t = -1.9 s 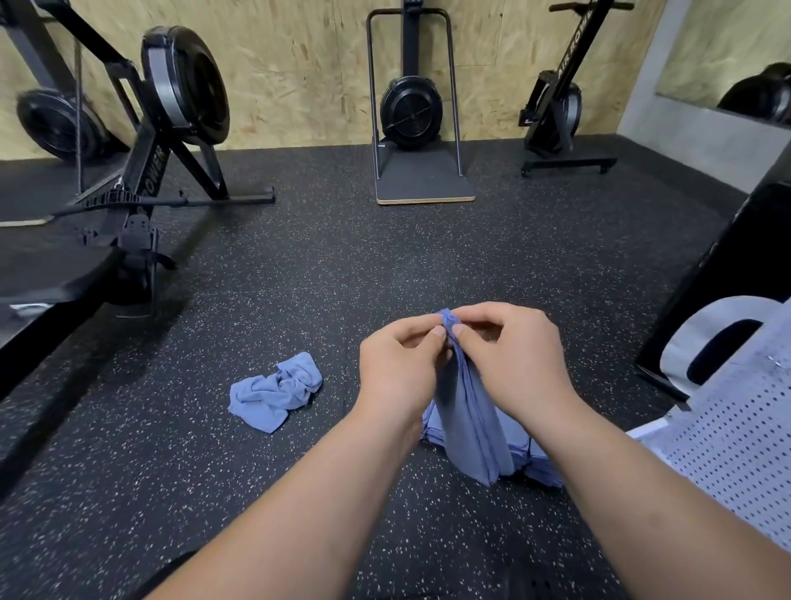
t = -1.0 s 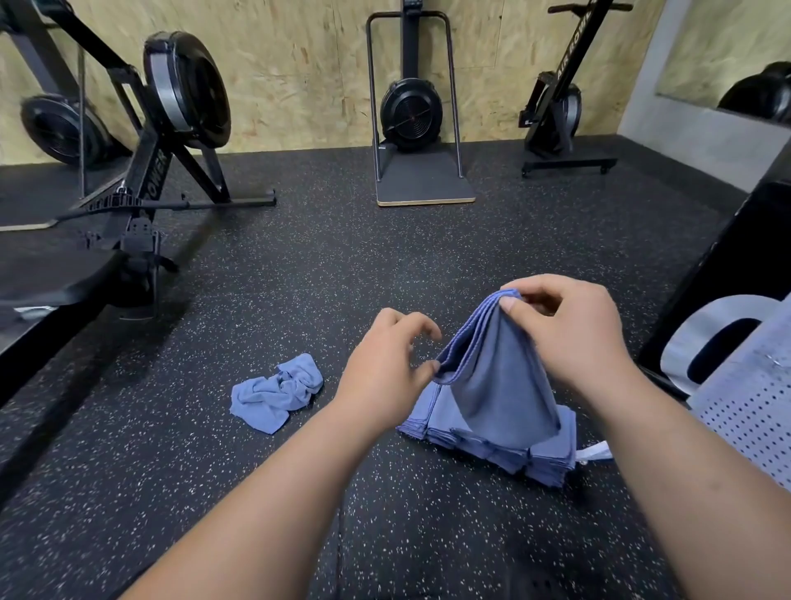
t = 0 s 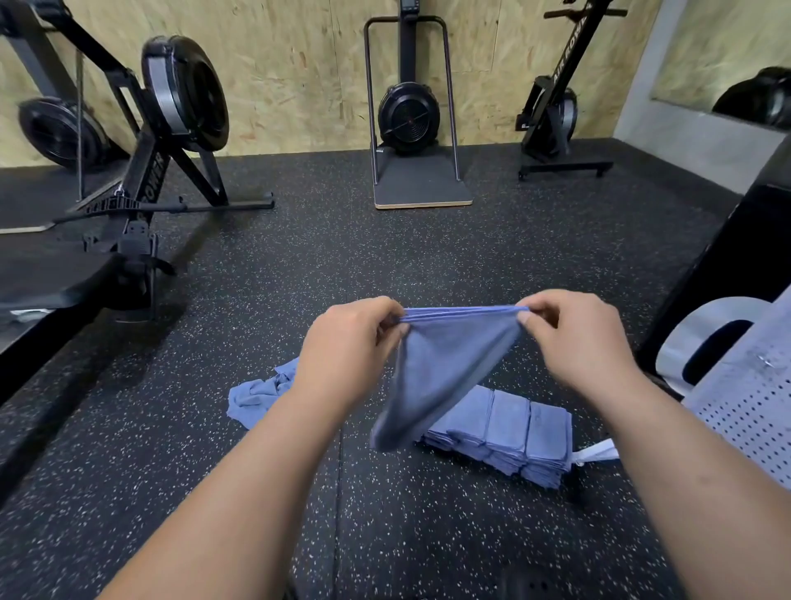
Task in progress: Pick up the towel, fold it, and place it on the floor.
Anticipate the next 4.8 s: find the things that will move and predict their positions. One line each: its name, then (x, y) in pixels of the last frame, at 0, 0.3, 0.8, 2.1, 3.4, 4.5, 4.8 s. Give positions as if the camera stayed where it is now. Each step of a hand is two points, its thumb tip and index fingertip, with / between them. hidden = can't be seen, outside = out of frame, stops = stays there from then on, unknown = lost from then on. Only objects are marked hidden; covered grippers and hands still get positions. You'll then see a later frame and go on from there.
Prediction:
blue microfiber towel: (442, 365) (453, 361) (445, 382) (468, 418) (412, 349) (453, 381) (455, 412)
left hand: (405, 325)/(401, 320) (391, 313)/(390, 314) (394, 316)/(396, 319) (440, 341)/(443, 336) (331, 273)/(337, 268) (418, 308)/(415, 290) (453, 354)/(456, 344)
right hand: (524, 313)/(517, 314) (515, 317)/(508, 317) (513, 320)/(512, 320) (459, 340)/(461, 328) (488, 391)/(475, 371) (489, 315)/(493, 319) (473, 347)/(478, 341)

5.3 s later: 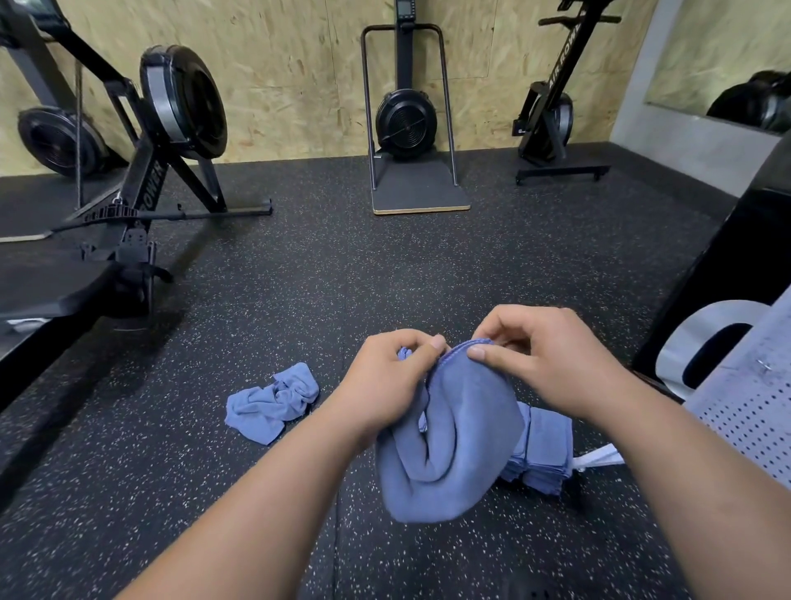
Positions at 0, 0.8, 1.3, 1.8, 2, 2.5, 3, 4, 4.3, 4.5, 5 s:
blue microfiber towel: (447, 435) (439, 415) (465, 379) (489, 358) (469, 354) (433, 321) (449, 349) (444, 351) (453, 362) (459, 362) (454, 347)
left hand: (440, 345)/(447, 359) (442, 342)/(446, 350) (417, 320)/(414, 326) (402, 339)/(396, 334) (366, 342)/(362, 345) (314, 289)/(312, 287) (319, 278)/(312, 294) (358, 322)/(348, 300) (363, 369)/(374, 334) (359, 358)/(372, 338) (361, 319)/(361, 336)
right hand: (474, 354)/(481, 353) (471, 353)/(485, 348) (505, 317)/(512, 314) (585, 282)/(596, 286) (552, 312)/(569, 311) (546, 294)/(558, 302) (563, 282)/(567, 285) (530, 346)/(527, 303) (539, 365)/(523, 322) (536, 365)/(527, 333) (546, 311)/(537, 314)

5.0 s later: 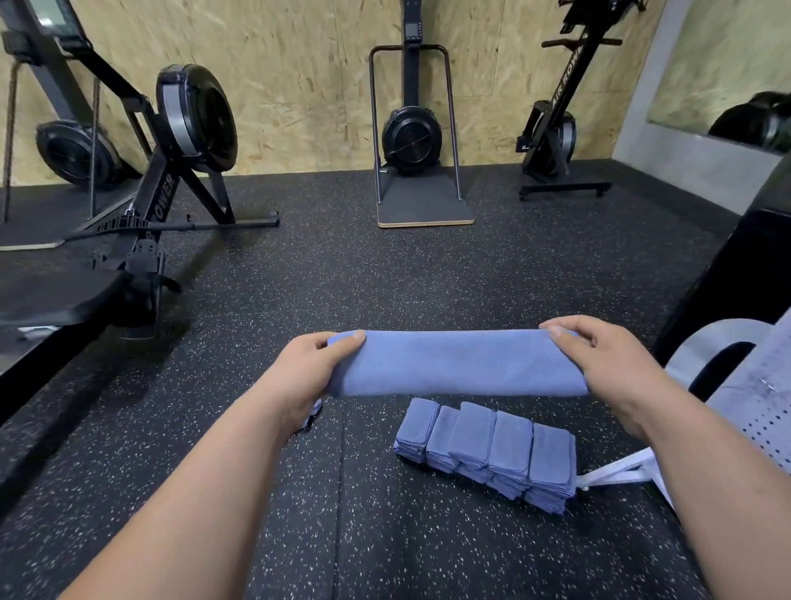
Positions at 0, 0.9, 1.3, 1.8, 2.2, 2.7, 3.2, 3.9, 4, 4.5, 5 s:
blue microfiber towel: (457, 362) (460, 354) (446, 363) (454, 377) (431, 363) (432, 357) (448, 381) (443, 457) (440, 464) (432, 426) (440, 414)
left hand: (366, 334)/(366, 351) (361, 323)/(355, 327) (347, 357)/(345, 351) (398, 358)/(388, 349) (422, 375)/(413, 359) (409, 366)/(414, 363) (423, 341)/(428, 371) (425, 416)/(419, 430) (428, 428)/(415, 433) (415, 426)/(423, 399) (424, 412)/(434, 395)
right hand: (548, 329)/(539, 332) (560, 316)/(565, 357) (545, 364)/(547, 359) (506, 354)/(512, 340) (452, 385)/(441, 359) (465, 354)/(467, 341) (467, 368)/(454, 373) (447, 448)/(446, 440) (449, 461)/(449, 448) (436, 434)/(452, 413) (443, 423)/(453, 402)

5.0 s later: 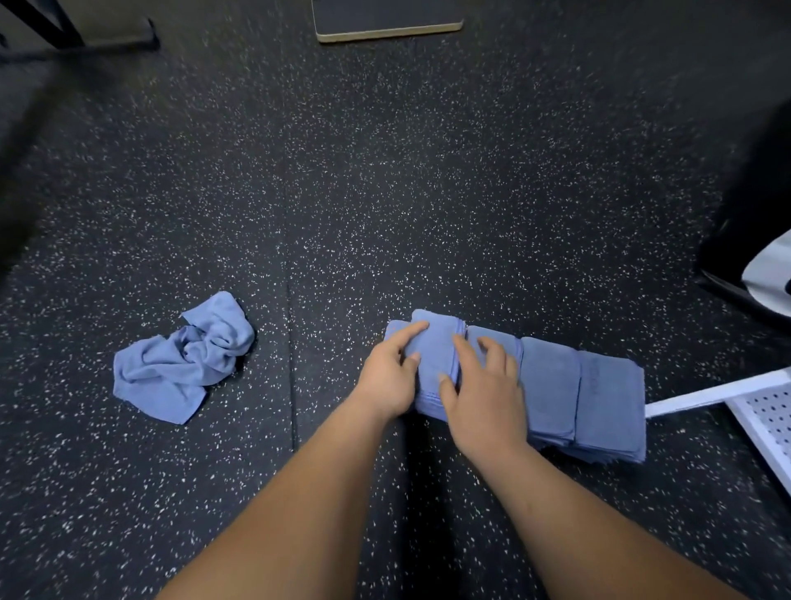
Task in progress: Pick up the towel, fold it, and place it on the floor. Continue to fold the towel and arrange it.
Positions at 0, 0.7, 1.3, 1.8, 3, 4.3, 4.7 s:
blue microfiber towel: (436, 356) (433, 362) (424, 370) stops
blue microfiber towel: (184, 358) (184, 358) (184, 358) (184, 358) outside outside outside
left hand: (411, 354)/(425, 324) (412, 372)/(398, 332) (219, 444)/(208, 395) (210, 420)/(217, 373) unknown
right hand: (443, 374)/(458, 335) (433, 382)/(447, 345) (267, 410)/(278, 363) (272, 420)/(283, 375) unknown

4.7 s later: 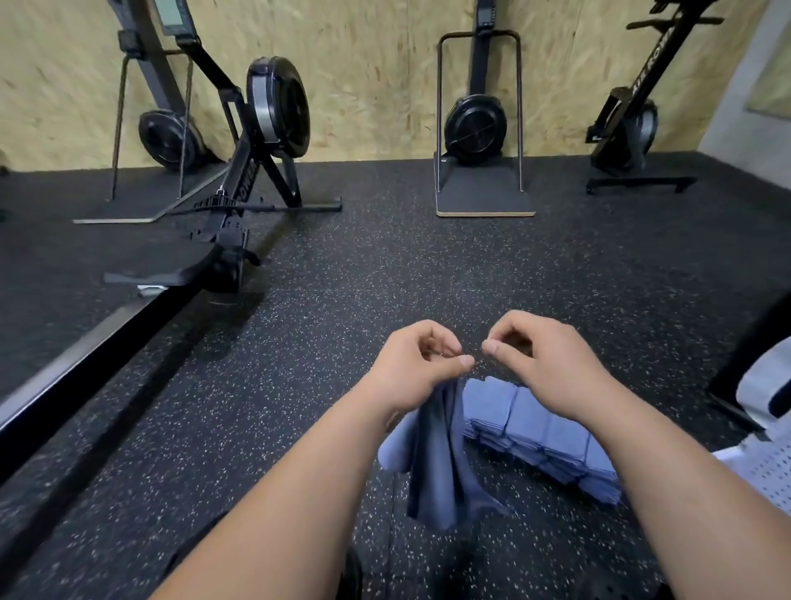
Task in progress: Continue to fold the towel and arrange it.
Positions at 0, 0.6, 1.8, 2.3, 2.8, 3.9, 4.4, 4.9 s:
blue microfiber towel: (435, 455) (479, 415) (455, 381) (456, 398) (465, 406) (445, 375) (450, 362) (468, 430)
left hand: (472, 362)/(458, 351) (470, 371)/(453, 354) (343, 320)/(338, 327) (431, 327)/(431, 319) (430, 309)/(436, 312) (400, 304)/(404, 307) (393, 315)/(394, 302) (441, 330)/(445, 307)
right hand: (484, 347)/(490, 351) (479, 334)/(474, 328) (535, 322)/(546, 342) (479, 329)/(490, 344) (473, 349)/(478, 352) (490, 333)/(496, 334) (508, 302)/(500, 298) (465, 339)/(467, 336)

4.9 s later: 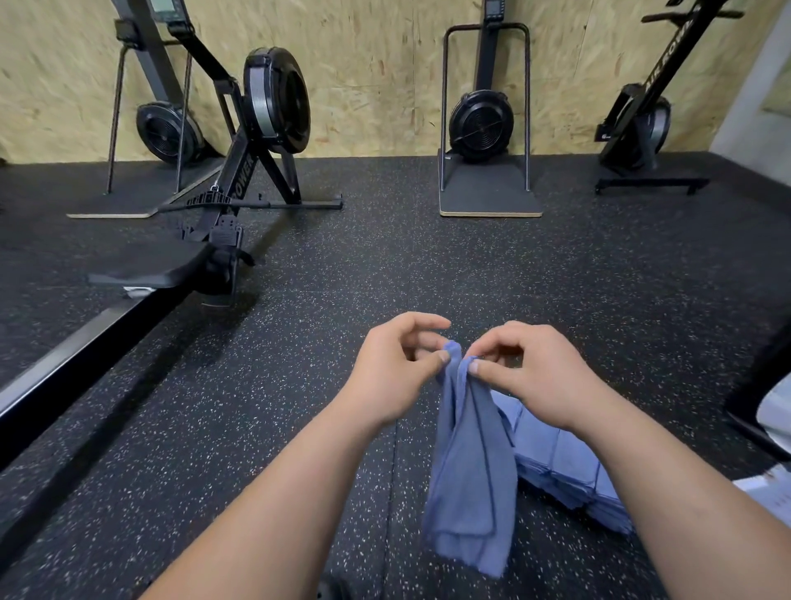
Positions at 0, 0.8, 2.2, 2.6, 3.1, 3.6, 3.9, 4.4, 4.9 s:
blue microfiber towel: (471, 464) (467, 442) (442, 381) (490, 371) (495, 382) (510, 372) (487, 379) (483, 384) (502, 356)
left hand: (443, 356)/(446, 329) (454, 356)/(457, 339) (352, 301)/(348, 298) (368, 319)/(371, 315) (379, 319)/(384, 311) (385, 314)/(388, 314) (361, 306)/(367, 309) (311, 297)/(315, 295) (373, 313)/(373, 317)
right hand: (470, 367)/(471, 365) (470, 366)/(470, 364) (578, 358)/(584, 372) (632, 328)/(626, 317) (631, 329)/(632, 320) (652, 327)/(659, 320) (623, 332)/(629, 331) (610, 328)/(612, 325) (645, 307)/(644, 309)

